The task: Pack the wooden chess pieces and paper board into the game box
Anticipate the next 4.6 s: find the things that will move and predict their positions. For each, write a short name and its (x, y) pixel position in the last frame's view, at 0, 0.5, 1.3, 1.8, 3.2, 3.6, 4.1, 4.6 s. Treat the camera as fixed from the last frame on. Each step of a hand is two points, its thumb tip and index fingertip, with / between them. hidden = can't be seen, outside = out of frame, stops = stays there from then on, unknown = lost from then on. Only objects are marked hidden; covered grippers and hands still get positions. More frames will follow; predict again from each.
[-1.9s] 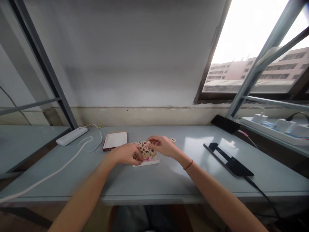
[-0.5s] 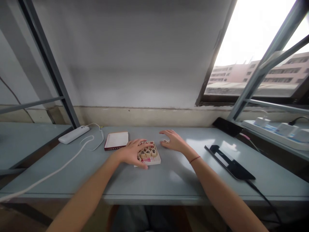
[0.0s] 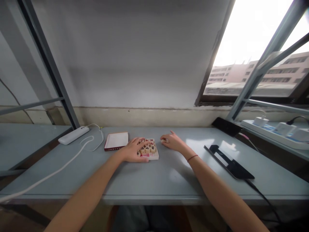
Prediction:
round wooden chess piece: (164, 140) (149, 143) (152, 142) hidden hidden hidden hidden hidden
round wooden chess piece: (169, 143) (169, 143) (169, 143) (169, 143) (166, 141) (153, 144) (155, 142) hidden
left hand: (147, 160)/(150, 142) (148, 150)/(149, 145) (146, 160)/(148, 157) (142, 160)/(140, 154) (152, 153)/(152, 147) (152, 149)/(152, 145) (152, 156)/(149, 155) (149, 162)/(148, 153)
right hand: (162, 141)/(160, 141) (149, 144)/(149, 143) (151, 144)/(150, 142) (146, 155)/(148, 156) (164, 145)/(160, 143) (153, 146)/(151, 145) (155, 143)/(154, 142) (151, 155)/(154, 151)

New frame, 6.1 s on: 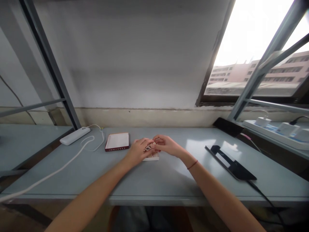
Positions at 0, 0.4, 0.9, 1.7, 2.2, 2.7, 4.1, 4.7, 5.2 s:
round wooden chess piece: (155, 143) (158, 139) (157, 141) (157, 143) (157, 143) (156, 143) (156, 145) (156, 152) hidden
left hand: (154, 150)/(154, 143) (154, 156)/(155, 154) (154, 156)/(154, 157) (154, 159)/(155, 157) (154, 159)/(155, 159) (154, 154)/(156, 155) (154, 154)/(153, 155) (149, 159)/(151, 154) (147, 156)/(146, 151)
right hand: (153, 146)/(153, 143) (158, 139)/(158, 138) (157, 142)/(156, 141) (156, 144)/(155, 143) (156, 144)/(155, 143) (156, 145)/(155, 144) (155, 146)/(155, 145) (158, 157)/(154, 151) (158, 156)/(156, 153)

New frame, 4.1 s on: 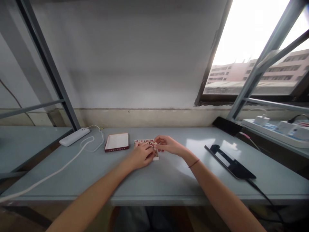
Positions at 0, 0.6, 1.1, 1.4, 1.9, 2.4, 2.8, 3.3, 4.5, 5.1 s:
red and yellow game box lid: (117, 142) (117, 142) (117, 142) (117, 140) (146, 125) (145, 145) (145, 148) (147, 144) stops
round wooden chess piece: (155, 145) (156, 152) hidden hidden hidden hidden hidden hidden hidden hidden
left hand: (153, 154)/(153, 156) (149, 159)/(151, 154) (147, 156)/(146, 151) (130, 143)/(126, 145) (133, 128)/(135, 127) (134, 144)/(135, 143) (137, 149)/(136, 146) (131, 138)/(132, 137) (131, 136)/(130, 138) (134, 131)/(136, 131)
right hand: (155, 146)/(155, 145) (158, 157)/(154, 151) (157, 156)/(155, 153) (156, 148)/(157, 149) (157, 135)/(156, 130) (154, 144)/(153, 144) (153, 155)/(150, 144) (160, 141)/(161, 140) (161, 136)/(163, 138) (159, 130)/(156, 130)

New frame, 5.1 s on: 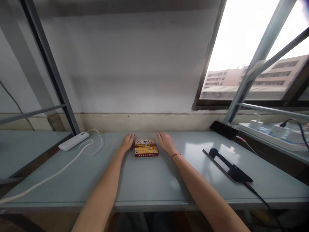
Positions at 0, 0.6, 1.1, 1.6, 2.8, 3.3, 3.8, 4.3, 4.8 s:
white game box tray with chess pieces: (146, 153) (146, 153) (146, 153) (146, 153) (144, 148) (141, 149) stops
red and yellow game box lid: (146, 148) (146, 149) (146, 148) (147, 137) (119, 149) (114, 149) stops
left hand: (133, 135)/(136, 136) (139, 140)/(142, 138) (140, 140)/(141, 140) unknown
right hand: (158, 135)/(155, 134) (148, 142)/(148, 138) (152, 139)/(153, 144) (151, 133)/(147, 131) (153, 147)/(153, 150) (150, 149)/(150, 151) (150, 149)/(149, 151) (150, 149)/(149, 151) (150, 144)/(148, 143)

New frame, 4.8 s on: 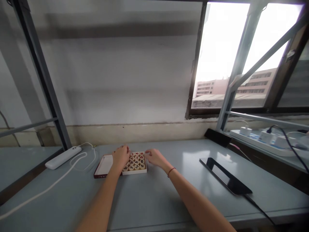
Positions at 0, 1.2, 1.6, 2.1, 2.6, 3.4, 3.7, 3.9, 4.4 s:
round wooden chess piece: hidden hidden hidden (141, 148) (154, 152) (154, 151) (153, 151) (153, 151) hidden
left hand: (130, 151)/(129, 151) (127, 153)/(126, 157) (127, 154)/(127, 156) (141, 146)/(140, 147) (124, 153)/(124, 153) (126, 154)/(127, 154) (127, 154)/(128, 154) (127, 154)/(127, 153) (134, 153)/(131, 158)
right hand: (145, 157)/(144, 156) (155, 153)/(155, 154) (155, 153)/(154, 154) (142, 153)/(139, 148) (156, 152)/(155, 150) (154, 153)/(153, 151) (153, 152)/(153, 150) (153, 152)/(153, 150) (146, 153)/(147, 153)

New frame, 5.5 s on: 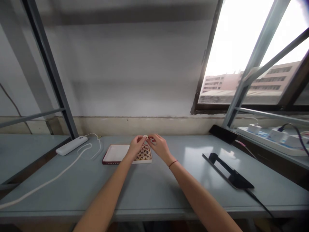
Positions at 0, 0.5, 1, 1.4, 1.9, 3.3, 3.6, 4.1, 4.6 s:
round wooden chess piece: (145, 137) (142, 138) (146, 140) (160, 143) stops
round wooden chess piece: hidden hidden hidden hidden hidden (148, 146) (148, 142) (164, 138) (162, 144)
left hand: (146, 137)/(145, 138) (143, 139)/(142, 136) (146, 140)/(145, 138) (143, 141)/(143, 138) (141, 141)/(142, 139) (142, 145)/(144, 144) (144, 140)/(145, 139) (143, 138)/(142, 137) (145, 142)/(143, 138)
right hand: (149, 140)/(148, 138) (161, 145)/(160, 143) (149, 144)/(147, 140) (162, 144)/(161, 141) (161, 145)/(160, 143) (149, 147)/(147, 145) (146, 146)/(145, 141) (162, 139)/(162, 137) (163, 145)/(162, 144)

